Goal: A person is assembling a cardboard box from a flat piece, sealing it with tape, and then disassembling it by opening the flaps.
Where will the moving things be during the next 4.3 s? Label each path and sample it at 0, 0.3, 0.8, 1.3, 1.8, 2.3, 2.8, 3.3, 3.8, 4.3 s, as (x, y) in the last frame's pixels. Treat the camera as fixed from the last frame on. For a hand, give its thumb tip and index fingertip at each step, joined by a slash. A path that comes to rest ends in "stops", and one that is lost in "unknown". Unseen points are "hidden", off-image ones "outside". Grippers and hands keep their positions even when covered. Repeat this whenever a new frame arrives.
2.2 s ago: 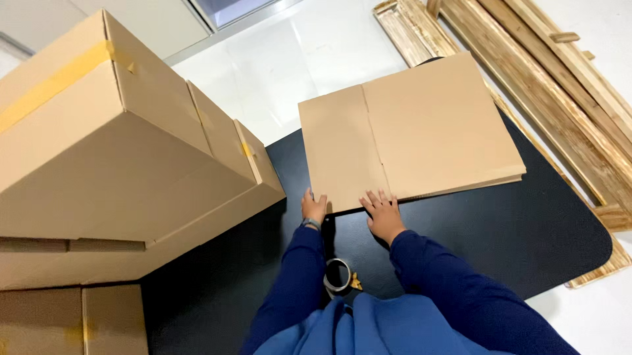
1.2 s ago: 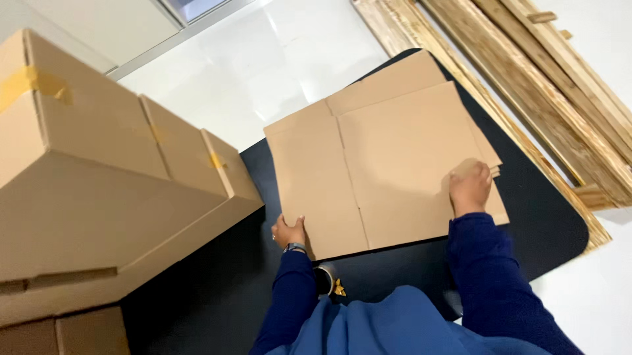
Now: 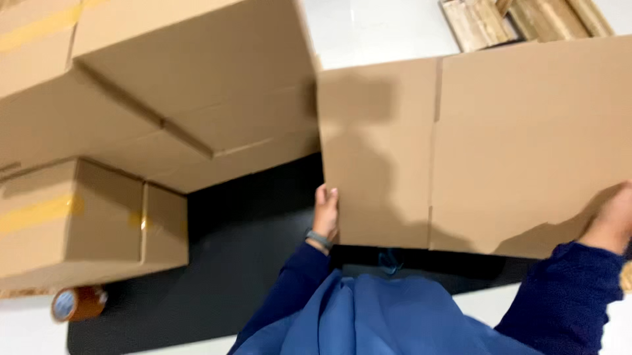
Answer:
brown cardboard box: (474, 153) (427, 181) (311, 191) (294, 198) (269, 209) (252, 208) (235, 234) (230, 259) (253, 259) (241, 272)
left hand: (334, 188)/(331, 181) (298, 200)/(301, 194) (161, 248)/(157, 240) (173, 251)/(167, 243) (173, 244)/(163, 237) (171, 257)/(165, 248) (191, 307)/(186, 299) (193, 346)/(155, 318) (231, 334)/(198, 321) (220, 343)/(193, 323)

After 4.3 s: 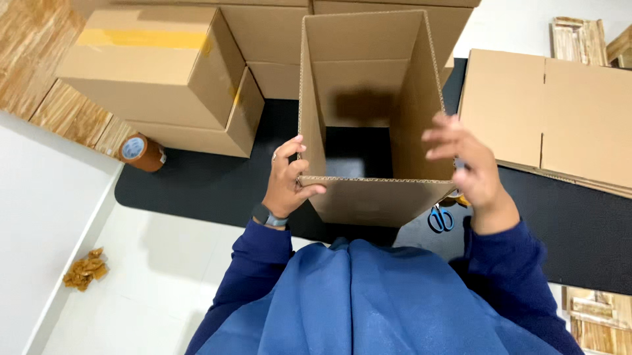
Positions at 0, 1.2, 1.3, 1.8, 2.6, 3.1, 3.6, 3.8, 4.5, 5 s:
brown cardboard box: (373, 128) (376, 131) (376, 131) (377, 126) (329, 120) (346, 112) (374, 109) (382, 110) (374, 118) (373, 120)
left hand: (327, 191)/(305, 170) (328, 168)/(315, 143) (328, 172)/(307, 143) (339, 182)/(291, 156) (273, 164)/(244, 144) (273, 131)/(249, 100) (291, 124)/(288, 122) (267, 178)/(302, 151) (275, 148)/(280, 139) (274, 147)/(281, 143)
right hand: (454, 174)/(428, 154) (361, 195)/(359, 166) (360, 195)/(359, 167) (360, 194)/(361, 170) (451, 130)/(469, 103) (467, 96)/(485, 69) (458, 135)/(492, 110) (454, 158)/(493, 136) (481, 150)/(457, 120) (483, 133)/(473, 103)

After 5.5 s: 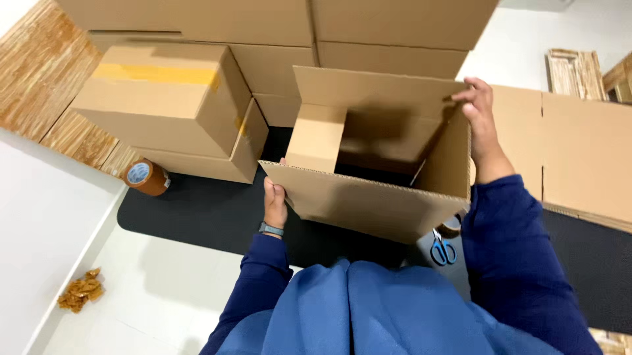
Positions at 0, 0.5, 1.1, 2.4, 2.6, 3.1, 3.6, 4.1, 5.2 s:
left hand: (277, 186)/(280, 168) (277, 185)/(283, 173) (276, 186)/(285, 182) (294, 186)/(289, 187) (295, 186)/(285, 173) (350, 198)/(351, 181) (350, 197)/(351, 180) (351, 198)/(350, 180) (378, 176)/(364, 148)
right hand: (468, 105)/(454, 97) (467, 96)/(450, 84) (437, 152)/(437, 130) (460, 196)/(481, 188) (456, 190)/(484, 182) (451, 179)/(476, 155) (397, 107)/(410, 73) (382, 170)/(394, 150) (383, 178)/(392, 157)

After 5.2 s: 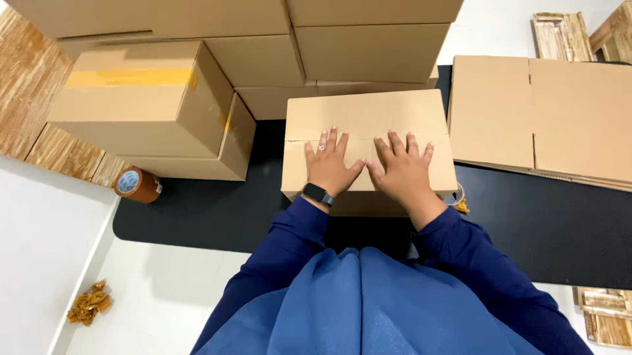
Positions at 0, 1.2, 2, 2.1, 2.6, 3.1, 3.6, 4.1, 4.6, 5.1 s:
yellow-brown packing tape roll: (453, 194) (452, 192) (419, 113) (386, 120) (340, 115) (335, 111) (348, 117) (354, 123) stops
small crumpled wad of yellow tape: (462, 207) hidden (434, 144) (410, 147) (373, 132) (372, 132) (480, 128) (468, 207) (461, 213) (458, 214)
left hand: (363, 162)/(348, 136) (364, 164)/(361, 140) (348, 149)/(341, 120) (349, 148)/(338, 118) (346, 146)/(337, 117) (340, 139)/(335, 135) (345, 156)/(337, 141) (351, 165)/(333, 144) stops
right hand: (369, 164)/(376, 141) (443, 215)/(443, 205) (439, 131)/(438, 123) (409, 130)/(409, 120) (360, 140)/(360, 127) (376, 145)/(380, 119) (470, 137)/(478, 123) (457, 213)/(471, 202) (462, 216)/(466, 217) (460, 214)/(462, 213)

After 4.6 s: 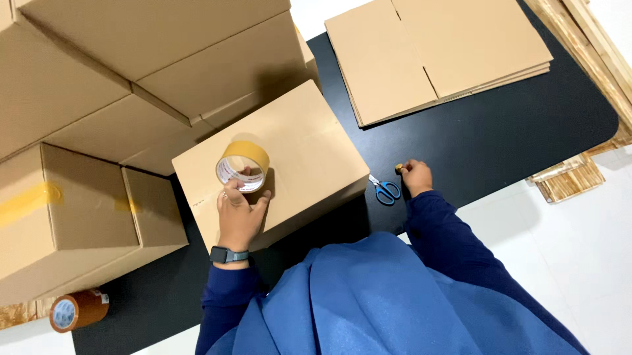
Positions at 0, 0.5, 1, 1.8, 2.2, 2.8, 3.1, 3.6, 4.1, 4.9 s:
yellow-brown packing tape roll: (243, 167) (241, 167) (242, 167) (242, 168) (243, 168) (242, 168) (242, 165) (230, 163) (235, 161) (238, 179)
left hand: (269, 195)/(243, 187) (268, 196)/(240, 187) (269, 196)/(241, 186) (271, 197)/(243, 187) (271, 197)/(242, 187) (269, 196)/(242, 188) (266, 194)/(242, 186) (243, 187)/(236, 184) (246, 192)/(224, 175) (259, 196)/(251, 203)
right hand: (401, 170)/(405, 169) (399, 170)/(400, 167) (402, 177)/(406, 167) (399, 171)/(406, 165) (400, 176)/(408, 169) (411, 181)/(410, 171) (406, 158)/(408, 145) (264, 182)/(235, 141) (247, 188)/(226, 137) (249, 185)/(241, 173)

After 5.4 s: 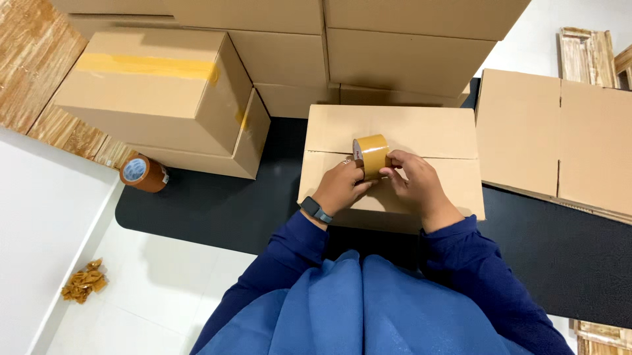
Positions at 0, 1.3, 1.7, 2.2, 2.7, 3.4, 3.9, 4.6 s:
yellow-brown packing tape roll: (371, 157) (371, 158) (371, 159) (372, 160) (371, 159) (363, 146) (340, 141) (327, 147)
left hand: (377, 182)/(363, 183) (374, 186)/(362, 185) (372, 188)/(362, 185) (371, 186)/(362, 184) (376, 188)/(364, 181) (366, 167)/(353, 161) (349, 158)/(326, 138) (298, 140)/(299, 150)
right hand: (380, 169)/(388, 154) (388, 155)/(392, 159) (389, 158)/(394, 160) (387, 168)/(390, 170) (384, 168)/(389, 163) (375, 159)/(371, 164) (344, 139)/(341, 140) (338, 175)/(337, 136)

